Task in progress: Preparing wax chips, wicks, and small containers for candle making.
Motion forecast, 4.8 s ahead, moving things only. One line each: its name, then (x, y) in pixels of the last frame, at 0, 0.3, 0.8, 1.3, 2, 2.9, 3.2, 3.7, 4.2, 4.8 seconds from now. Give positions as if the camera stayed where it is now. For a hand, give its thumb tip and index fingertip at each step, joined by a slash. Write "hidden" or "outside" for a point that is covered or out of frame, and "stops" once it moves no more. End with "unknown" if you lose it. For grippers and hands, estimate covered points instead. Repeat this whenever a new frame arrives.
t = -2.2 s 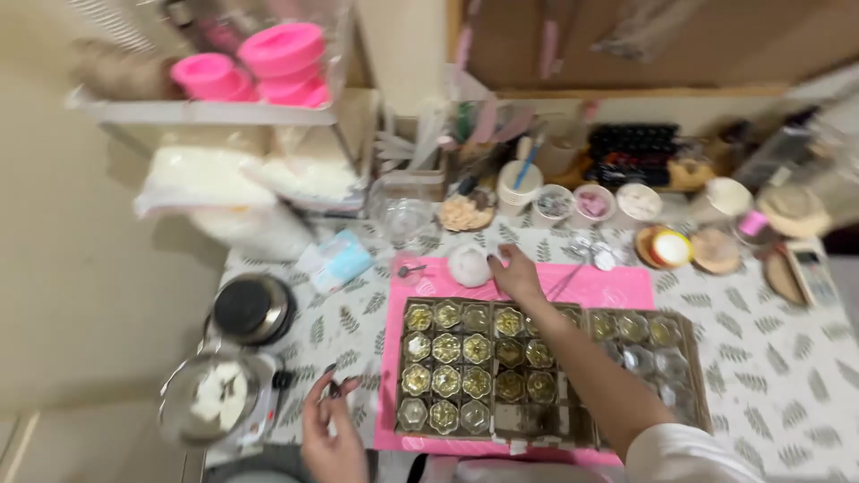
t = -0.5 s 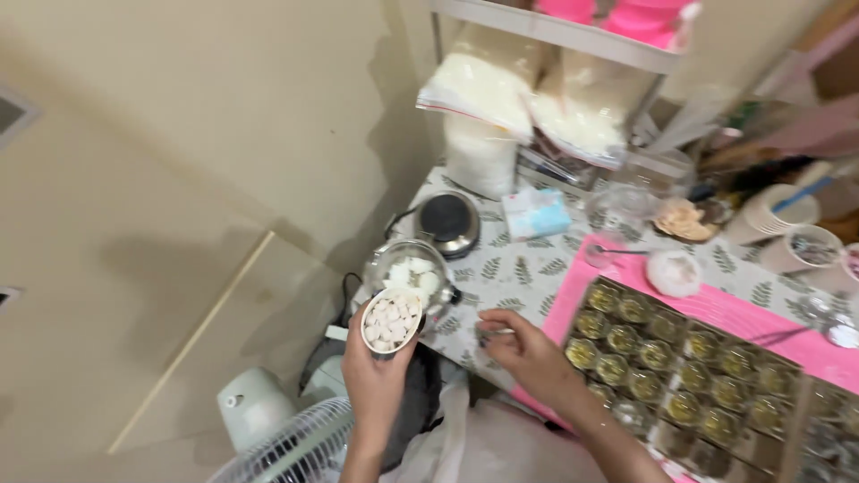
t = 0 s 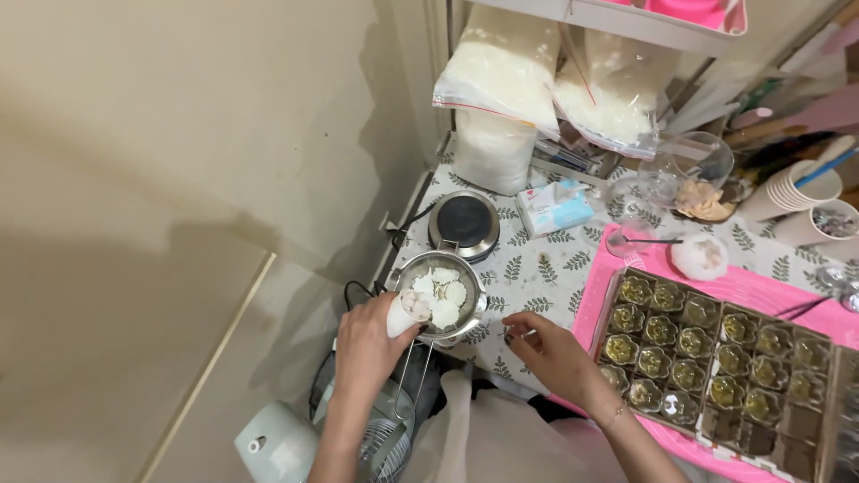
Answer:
left hand: (416, 329)/(398, 298) (412, 330)/(397, 302) (410, 331)/(397, 300) (410, 333)/(395, 300) (413, 336)/(399, 301) (414, 337)/(397, 303) (420, 336)/(403, 305) (411, 337)/(389, 292) (388, 338)/(396, 284) (391, 326)/(403, 281)
right hand: (511, 342)/(506, 325) (499, 338)/(494, 324) (503, 333)/(499, 318) (506, 335)/(501, 318) (511, 339)/(506, 321) (521, 342)/(514, 324) (521, 341)/(515, 323) (505, 341)/(498, 322) (467, 329)/(431, 304) (533, 345)/(520, 319)

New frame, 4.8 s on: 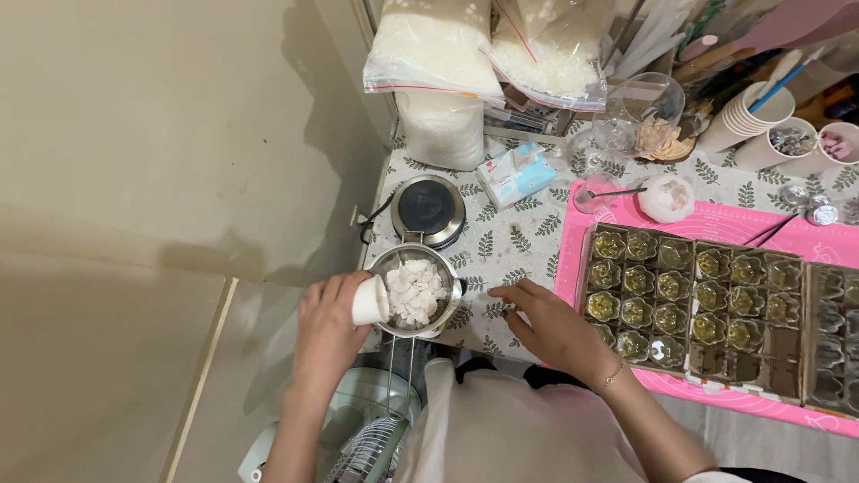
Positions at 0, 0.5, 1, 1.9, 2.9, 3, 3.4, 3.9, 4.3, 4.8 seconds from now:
paper cup for white wax chips: (370, 301) (385, 292) (383, 298) (381, 293) (370, 304) (370, 302) (391, 290) (392, 290) (377, 286) (354, 310)
left hand: (364, 325)/(366, 277) (372, 317)/(378, 268) (374, 327)/(378, 275) (380, 323)/(374, 269) (382, 326)/(361, 273) (383, 324)/(360, 272) (368, 310)/(384, 266) (364, 307)/(387, 266) (363, 316)/(374, 259) (375, 328)/(341, 283)
right hand: (509, 316)/(492, 292) (515, 318)/(500, 295) (518, 324)/(506, 299) (518, 330)/(509, 305) (513, 332)/(504, 306) stops

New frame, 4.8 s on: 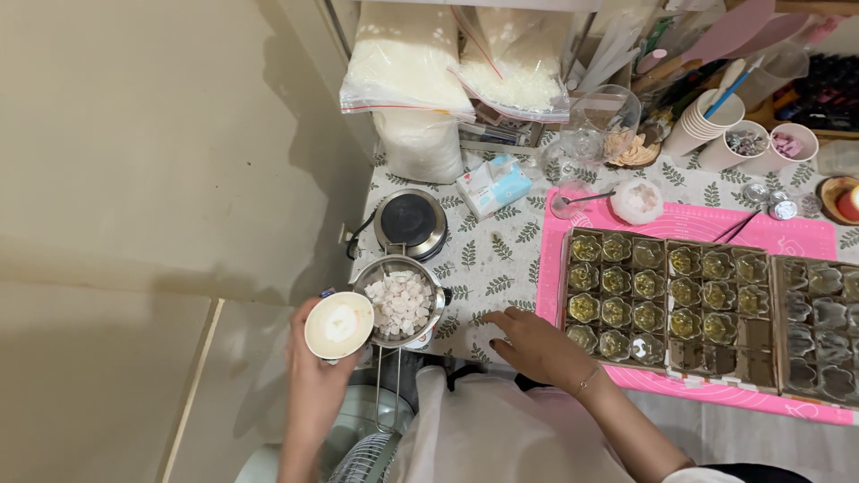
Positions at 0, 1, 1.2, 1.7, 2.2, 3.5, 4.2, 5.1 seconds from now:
paper cup for white wax chips: (338, 326) (610, 284) (710, 290) (775, 251) (770, 224) hidden hidden hidden
paper cup of pink wax pieces: (787, 148) (787, 148) (787, 148) (789, 147) (853, 154) (783, 146) stops
left hand: (360, 343)/(324, 301) (625, 326)/(599, 266) (731, 334)/(705, 252) (794, 283)/(752, 215) (794, 251)/(746, 196) (721, 262)/(708, 259) (629, 249)/(612, 234) (502, 328)/(503, 302)
right hand: (495, 344)/(488, 318) (614, 322)/(653, 258) (722, 339)/(722, 264) (785, 171)/(837, 123) (849, 174)/outside (771, 165)/(810, 132) (842, 225)/(822, 219) (623, 304)/(614, 310)

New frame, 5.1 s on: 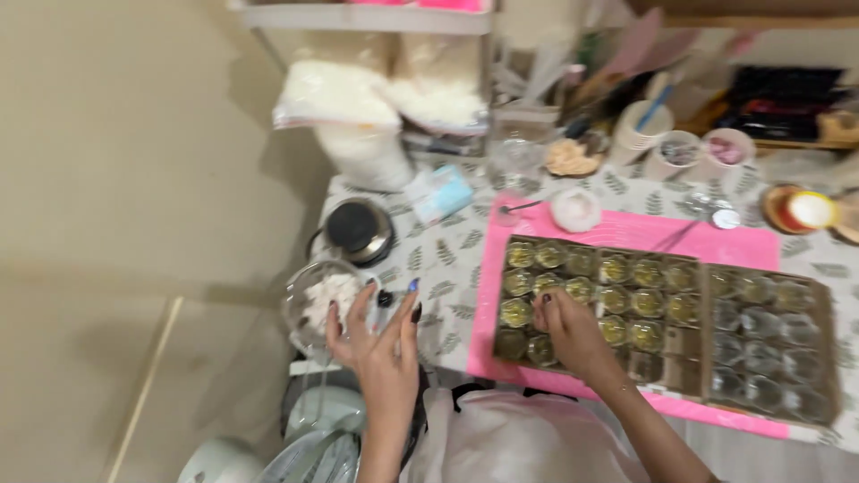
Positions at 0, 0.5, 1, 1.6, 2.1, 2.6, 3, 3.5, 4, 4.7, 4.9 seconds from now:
small metal spoon: (519, 207) (519, 207) (519, 207) (519, 207) (519, 207) (522, 196) (523, 198) (437, 214) hidden hidden hidden
steel melting pot with wire handle: (326, 306) (326, 306) (326, 306) (326, 306) (326, 306) (326, 306) (326, 306) (338, 292) (342, 287) (335, 290) (334, 290)
left hand: (411, 321)/(411, 296) (315, 385)/(261, 365) (335, 343)/(266, 321) (343, 381)/(286, 364) (286, 366)/(243, 336) (336, 383)/(275, 348) (338, 382)/(286, 350) (339, 370)/(331, 369) (338, 362)/(336, 362) stops
right hand: (546, 300)/(541, 307) (422, 313)/(424, 327) (473, 277)/(469, 284) (391, 302)/(391, 293) (447, 290)/(439, 293) (539, 195)/(544, 188) (541, 191)/(551, 186) (464, 207)/(452, 212) (339, 279)/(327, 270) (314, 308)/(309, 304) (306, 288)/(301, 283)

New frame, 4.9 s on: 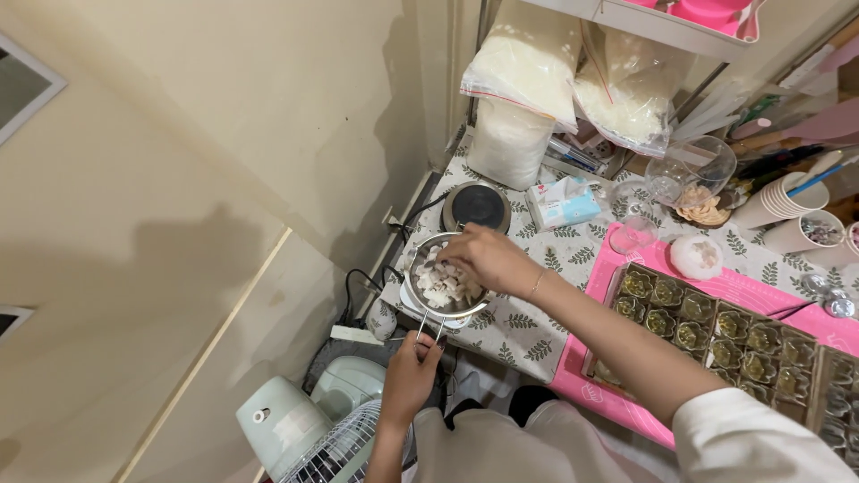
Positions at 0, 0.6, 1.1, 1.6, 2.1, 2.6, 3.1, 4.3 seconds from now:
small metal spoon: hidden (467, 284) (463, 258) (471, 262) (478, 266) (484, 272) (470, 277) (472, 282)
right hand: (449, 267)/(442, 260) (485, 277)/(478, 273) (475, 259)/(469, 254) (471, 256)/(462, 247) (494, 263)/(485, 265) (491, 272)/(492, 272) (480, 276)/(469, 264) (494, 309)/(482, 286)

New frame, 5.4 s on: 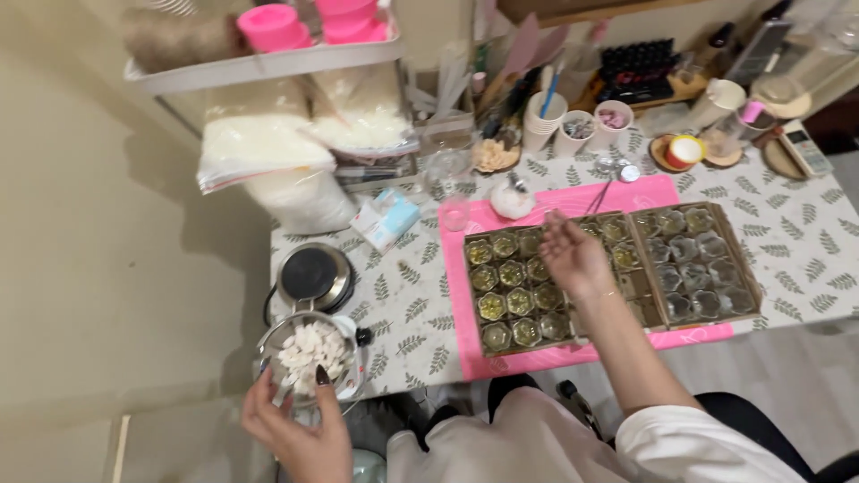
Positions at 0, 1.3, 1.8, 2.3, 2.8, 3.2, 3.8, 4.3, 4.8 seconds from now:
paper cup of wicks and metal tabs: (574, 133) (574, 133) (574, 130) (573, 163) (530, 243) (496, 272) (512, 267) (529, 257) (519, 263)
small metal spoon: (540, 211) (461, 206) (466, 196) stops
left hand: (322, 384)/(267, 370) (484, 283)/(442, 272) (527, 236)/(491, 214) (559, 239)/(529, 208) (535, 258)/(504, 219) (505, 292)/(476, 247) (521, 292)/(491, 244) (539, 280)/(505, 235) (533, 287)/(500, 240)
right hand: (568, 221)/(552, 212) (472, 200)/(468, 190) (579, 138)/(576, 144) (592, 168)/(583, 166) (569, 232)/(567, 190) (513, 280)/(497, 257) (532, 275)/(531, 249) (546, 260)/(546, 239) (539, 266)/(527, 244)

